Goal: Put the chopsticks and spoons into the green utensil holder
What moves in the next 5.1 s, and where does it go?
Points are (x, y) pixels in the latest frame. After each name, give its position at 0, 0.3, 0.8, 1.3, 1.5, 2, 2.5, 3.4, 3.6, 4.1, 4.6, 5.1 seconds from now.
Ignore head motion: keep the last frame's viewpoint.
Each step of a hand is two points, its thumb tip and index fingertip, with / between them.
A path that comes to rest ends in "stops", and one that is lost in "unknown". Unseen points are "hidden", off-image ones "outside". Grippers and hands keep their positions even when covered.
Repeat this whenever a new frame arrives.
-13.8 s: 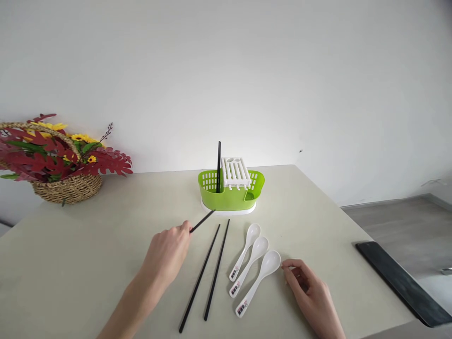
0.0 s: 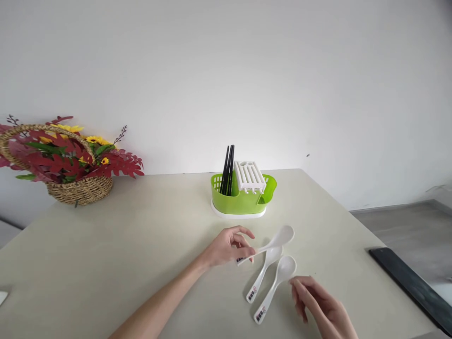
white plastic spoon: (268, 246) (270, 255) (252, 205) (218, 179) (216, 182) (210, 181) (209, 181) (224, 186) (224, 186) (225, 186) (212, 183) (212, 181)
left hand: (258, 253)/(254, 241) (255, 260)/(253, 248) (229, 220)/(246, 232) (236, 227)/(243, 235) (240, 232)/(243, 237) (246, 242)/(246, 244) (248, 244)/(247, 244) (247, 241)/(243, 243) (247, 242)/(243, 243) (248, 246)/(243, 247) stops
right hand: (301, 280)/(291, 283) (285, 256)/(283, 231) (256, 210)/(255, 183) (213, 176)/(213, 169) (210, 181)/(212, 174) (205, 185)/(210, 180) (210, 187)/(208, 178) (250, 210)/(240, 212) (233, 176)/(229, 173) (226, 176)/(222, 177) (210, 187)/(206, 184) (206, 182)/(210, 174)

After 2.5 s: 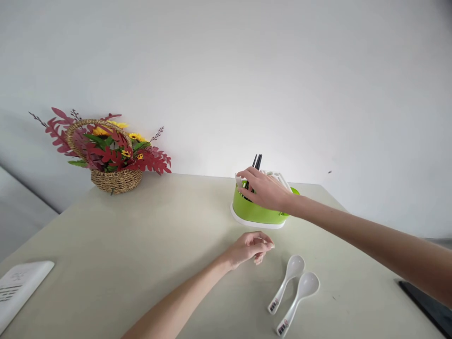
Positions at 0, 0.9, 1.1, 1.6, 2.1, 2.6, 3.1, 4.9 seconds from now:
white plastic spoon: (239, 183) (256, 188) (256, 188) (251, 189) (239, 185) stops
left hand: (276, 248)/(272, 248) (274, 245)/(267, 247) (274, 246)/(268, 247) (276, 250)/(267, 251) (276, 251)/(268, 251) (276, 251)/(268, 252) (258, 243)/(261, 250) (278, 243)/(270, 250)
right hand: (240, 188)/(237, 179) (283, 214)/(271, 215) (265, 180)/(260, 177) (253, 180)/(248, 180) (237, 188)/(233, 185) (233, 183)/(236, 176) (249, 238)/(252, 245) unknown

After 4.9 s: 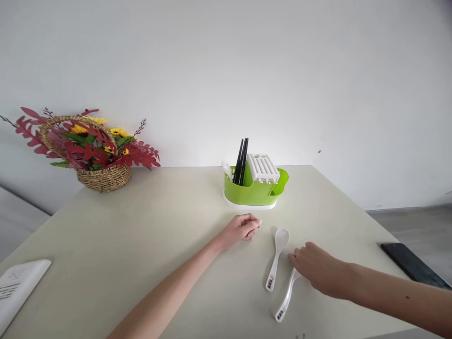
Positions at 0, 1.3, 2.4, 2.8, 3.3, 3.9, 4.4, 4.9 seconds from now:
white plastic spoon: hidden (270, 206) (237, 177) (232, 176) (229, 169) stops

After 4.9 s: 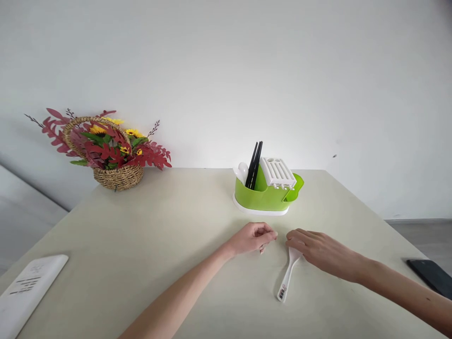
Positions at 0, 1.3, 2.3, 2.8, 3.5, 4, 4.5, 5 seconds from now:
white plastic spoon: (290, 266) (273, 273) (254, 196) (246, 190) (291, 170) stops
green utensil holder: (266, 192) (266, 192) (266, 192) (266, 192) (265, 191) (299, 181) (312, 179) (312, 179)
left hand: (280, 236)/(275, 242) (274, 225)/(272, 236) (276, 227)/(272, 239) (278, 229)/(272, 241) (277, 230)/(273, 239) (277, 230)/(274, 239) (265, 214)/(274, 229) (240, 199)/(254, 205)
right hand: (312, 247)/(295, 253) (300, 283)/(305, 303) (258, 191)/(249, 195) (248, 186)/(243, 186) (270, 181)/(269, 163) (314, 170)/(311, 160) (292, 193)/(295, 169) (237, 218)/(225, 209)

